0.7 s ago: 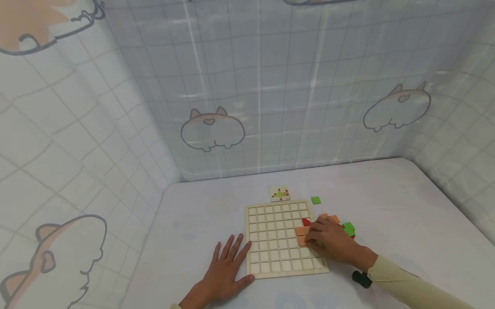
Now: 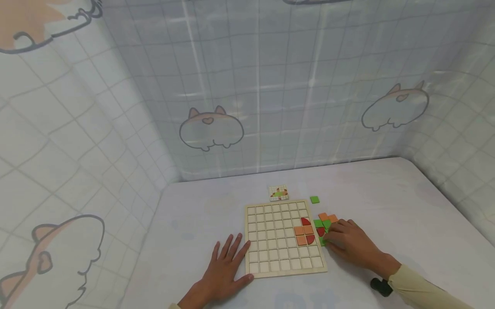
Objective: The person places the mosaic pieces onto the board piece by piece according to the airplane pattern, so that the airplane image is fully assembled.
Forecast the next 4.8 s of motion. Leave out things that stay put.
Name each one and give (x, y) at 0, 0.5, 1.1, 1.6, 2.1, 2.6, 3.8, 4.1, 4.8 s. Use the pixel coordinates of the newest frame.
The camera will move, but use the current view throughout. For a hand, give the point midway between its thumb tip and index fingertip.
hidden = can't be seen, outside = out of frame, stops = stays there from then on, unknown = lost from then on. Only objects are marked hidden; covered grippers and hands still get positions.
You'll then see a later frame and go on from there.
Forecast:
green square tile: hidden hidden (347, 227) (347, 227) (334, 231) (322, 233) (290, 233) stops
right hand: (321, 246) (329, 244) (342, 235) (344, 235) (328, 235) (313, 238) (285, 239) stops

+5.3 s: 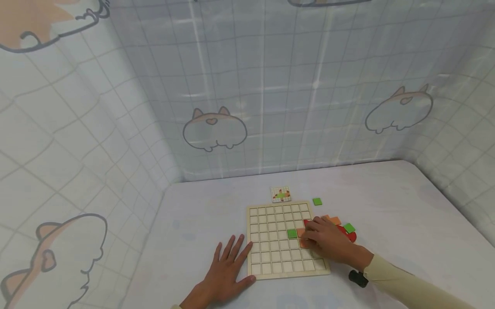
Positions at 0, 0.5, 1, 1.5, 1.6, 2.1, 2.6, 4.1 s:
green square tile: (327, 244) (327, 244) (327, 244) (327, 246) (329, 248) (330, 250) (328, 249) (296, 246)
right hand: (299, 245) (313, 246) (324, 246) (324, 253) (325, 254) (327, 258) (324, 255) (291, 252)

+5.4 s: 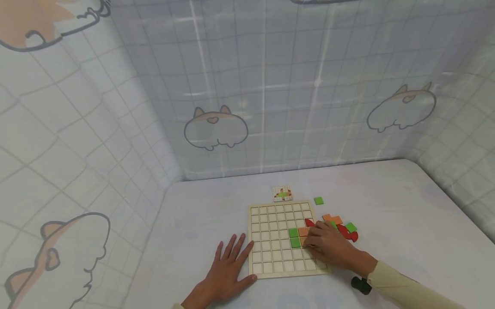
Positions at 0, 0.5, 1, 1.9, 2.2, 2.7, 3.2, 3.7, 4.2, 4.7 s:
red quarter-circle tile: (347, 235) hidden hidden (348, 237) (350, 244) (345, 243) (327, 231) (305, 224) (286, 216) (281, 217)
right hand: (301, 252) (318, 252) (333, 254) (348, 247) (348, 252) (339, 249) (321, 238) (297, 228) (279, 216) (274, 218)

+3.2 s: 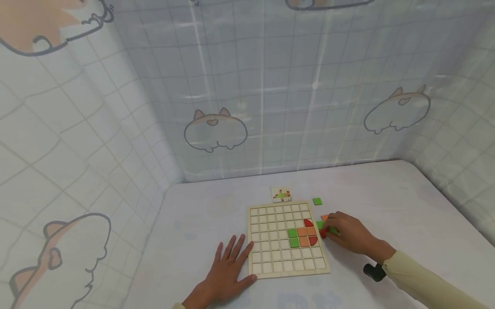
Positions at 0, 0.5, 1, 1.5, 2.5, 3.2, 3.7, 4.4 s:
red quarter-circle tile: (326, 231) (303, 224) (285, 216) (280, 218) stops
right hand: (319, 237) (296, 228) (278, 217) (274, 218) (274, 218) (289, 221) (307, 227) (325, 226)

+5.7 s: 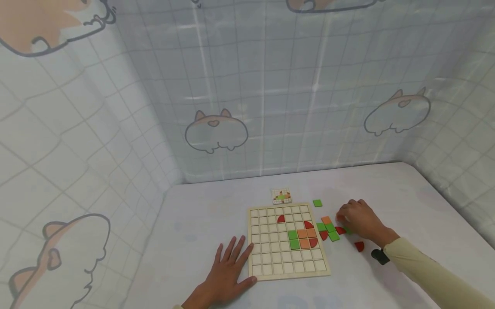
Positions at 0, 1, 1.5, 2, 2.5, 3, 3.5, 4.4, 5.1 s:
orange square tile: (341, 220) (340, 216) (320, 218) (300, 223) (288, 227) (284, 228) stops
right hand: (334, 224) (331, 223) (312, 225) (293, 229) (283, 232) (278, 233) (277, 233) (276, 228) (275, 227)

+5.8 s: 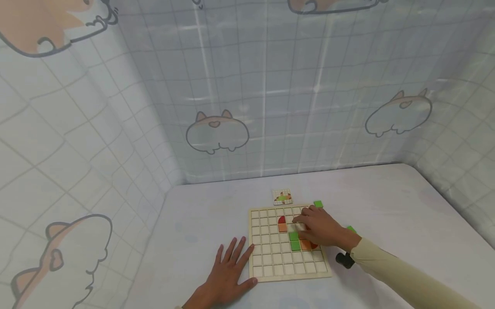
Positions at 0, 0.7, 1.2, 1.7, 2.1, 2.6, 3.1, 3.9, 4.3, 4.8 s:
green square tile: (351, 229) hidden hidden (352, 231) (351, 230) (351, 233) (344, 231) (300, 234) (289, 236) (286, 236)
right hand: (290, 231) (317, 236) (332, 236) (346, 238) (346, 237) (349, 239) (341, 236) (296, 240) (285, 239) (282, 240)

